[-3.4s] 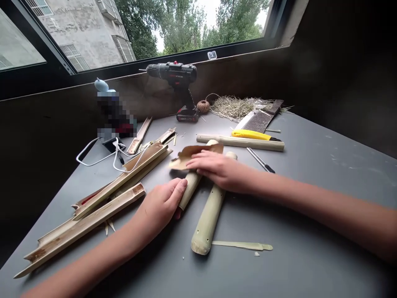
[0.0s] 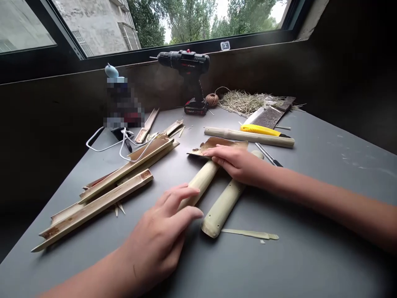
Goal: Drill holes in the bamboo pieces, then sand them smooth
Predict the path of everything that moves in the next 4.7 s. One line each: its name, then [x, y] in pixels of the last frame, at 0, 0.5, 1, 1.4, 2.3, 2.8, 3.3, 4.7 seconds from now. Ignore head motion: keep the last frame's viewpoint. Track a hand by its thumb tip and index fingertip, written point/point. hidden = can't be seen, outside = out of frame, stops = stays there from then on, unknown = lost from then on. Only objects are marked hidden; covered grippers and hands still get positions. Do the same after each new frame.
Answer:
brown sandpaper sheet: [216, 151] [193, 181] [209, 153] [204, 162] [197, 179] [206, 159] [193, 183] [208, 156]
bamboo tube with a slanted cut end: [201, 182] [201, 195] [199, 189] [196, 197] [196, 205] [197, 196] [195, 204] [195, 190]
left hand: [179, 226]/[203, 222] [198, 271]/[193, 280] [200, 285]/[179, 288] [196, 285]/[179, 295] [198, 277]/[186, 287] [198, 275]/[187, 287] [198, 277]/[186, 286] [183, 245]/[193, 257]
right hand: [210, 169]/[196, 168] [205, 190]/[188, 190] [206, 182]/[190, 182] [204, 189]/[188, 189] [204, 196]/[187, 194] [201, 189]/[186, 188] [202, 196]/[186, 194] [206, 175]/[192, 175]

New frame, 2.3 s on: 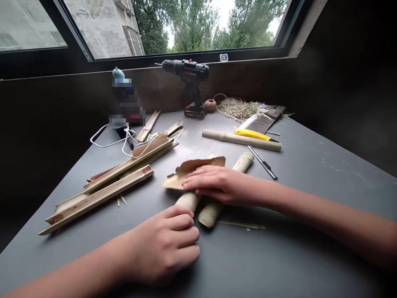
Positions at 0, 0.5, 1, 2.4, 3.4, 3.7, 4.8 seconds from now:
brown sandpaper sheet: [194, 172] [203, 155] [190, 176] [204, 154] [207, 154] [212, 147] [232, 133]
bamboo tube with a slanted cut end: [192, 195] [194, 188] [191, 195] [192, 182] [188, 182] [187, 183] [183, 187]
left hand: [192, 250]/[181, 262] [192, 249]/[182, 261] [192, 251]/[181, 261] [180, 226]/[188, 235] [176, 195]/[168, 199] [174, 194]/[168, 198] [172, 169]/[189, 163]
right hand: [199, 187]/[184, 186] [197, 182]/[184, 180] [197, 187]/[184, 186] [202, 170]/[190, 170] [201, 167]/[189, 165] [201, 165]/[189, 163] [239, 122]/[232, 125]

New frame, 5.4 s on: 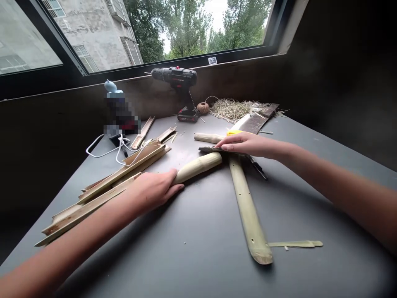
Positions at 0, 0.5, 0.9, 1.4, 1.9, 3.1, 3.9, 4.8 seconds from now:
brown sandpaper sheet: [220, 149] [210, 143] [199, 162] [198, 162] [185, 165] [191, 154] [193, 153] [191, 159]
bamboo tube with a slanted cut end: [192, 169] [189, 182] [182, 188] [178, 188] [166, 196] [177, 180] [179, 185] [174, 187]
left hand: [181, 185]/[171, 183] [172, 209]/[181, 188] [173, 211]/[180, 190] [170, 204]/[165, 190] [169, 193]/[163, 208] [164, 194]/[153, 202] [166, 200]/[152, 214] [177, 216]/[165, 203]
right hand: [222, 148]/[215, 149] [213, 149]/[207, 148] [201, 176]/[187, 172] [196, 176]/[182, 173] [192, 175]/[177, 174] [197, 171]/[177, 169] [197, 171]/[178, 170] [196, 179]/[176, 173]

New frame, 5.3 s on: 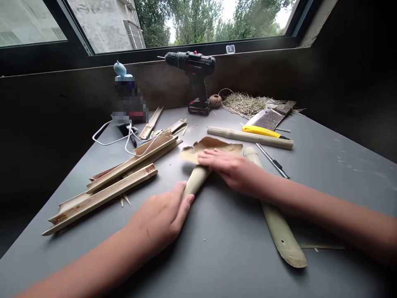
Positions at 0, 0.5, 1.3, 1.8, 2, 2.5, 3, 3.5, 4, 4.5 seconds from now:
brown sandpaper sheet: [210, 152] [211, 154] [213, 152] [213, 146] [204, 159] [211, 155] [213, 145] [215, 141] [213, 151] [209, 165]
bamboo tube with a slanted cut end: [195, 182] [191, 185] [191, 180] [192, 177] [188, 185] [189, 183] [200, 178] [199, 174] [200, 185] [201, 193]
left hand: [189, 198]/[186, 199] [191, 187]/[189, 198] [184, 195]/[178, 178] [185, 196]/[174, 189] [185, 201]/[172, 192] [186, 195]/[177, 179] [182, 205]/[178, 215] [180, 204]/[171, 213] [197, 203]/[183, 232] [186, 208]/[175, 226]
right hand: [216, 169]/[196, 166] [219, 164]/[199, 160] [218, 168]/[197, 163] [216, 167]/[195, 163] [217, 171]/[195, 168] [219, 169]/[196, 165] [216, 164]/[198, 162] [218, 159]/[201, 155] [217, 166]/[199, 163] [218, 179]/[199, 178]

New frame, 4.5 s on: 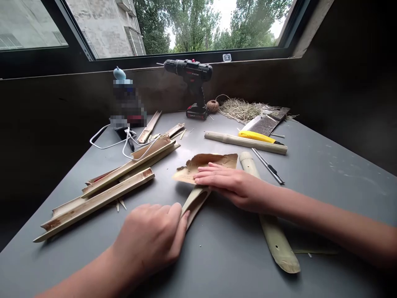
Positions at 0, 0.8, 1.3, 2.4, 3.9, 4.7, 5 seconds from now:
brown sandpaper sheet: [205, 170] [203, 176] [212, 161] [210, 171] [206, 160] [220, 141] [214, 152]
bamboo tube with a slanted cut end: [198, 197] [195, 203] [202, 197] [211, 194] [202, 184] [204, 168] [202, 175]
left hand: [182, 212]/[171, 230] [180, 208]/[170, 222] [169, 183]/[157, 193] [137, 110]/[137, 114] [207, 202]/[198, 188] [200, 180]/[194, 192] [204, 190]/[202, 187]
right hand: [214, 183]/[195, 182] [214, 185]/[197, 184] [215, 183]/[198, 183] [220, 182]/[203, 182] [210, 171]/[193, 169] [215, 159]/[202, 156] [210, 166]/[194, 164]

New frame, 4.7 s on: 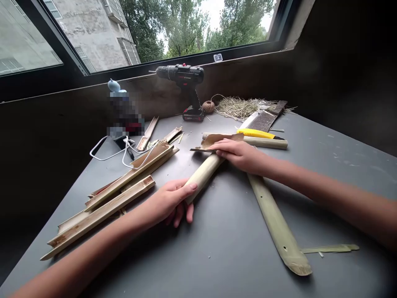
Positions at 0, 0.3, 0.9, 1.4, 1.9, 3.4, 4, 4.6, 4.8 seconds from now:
brown sandpaper sheet: [217, 144] [212, 155] [239, 106] [195, 95] [197, 91] [204, 84] [226, 80] [224, 87] [213, 131]
bamboo tube with a slanted cut end: [203, 173] [202, 180] [205, 157] [212, 160] [210, 160] [210, 159] [210, 163] [208, 165] [200, 174]
left hand: [200, 185]/[195, 198] [204, 196]/[203, 192] [212, 116]/[205, 126] [225, 158]/[212, 157] [224, 162]/[213, 160] [226, 156]/[212, 156] [235, 158]/[223, 150] [235, 164]/[221, 159] [220, 152]/[213, 164]
right hand: [214, 162]/[200, 161] [209, 170]/[193, 169] [253, 115]/[240, 103] [231, 113]/[197, 104] [230, 140]/[193, 116] [237, 129]/[220, 102] [238, 140]/[233, 120] [237, 145]/[228, 129] [229, 154]/[206, 154]

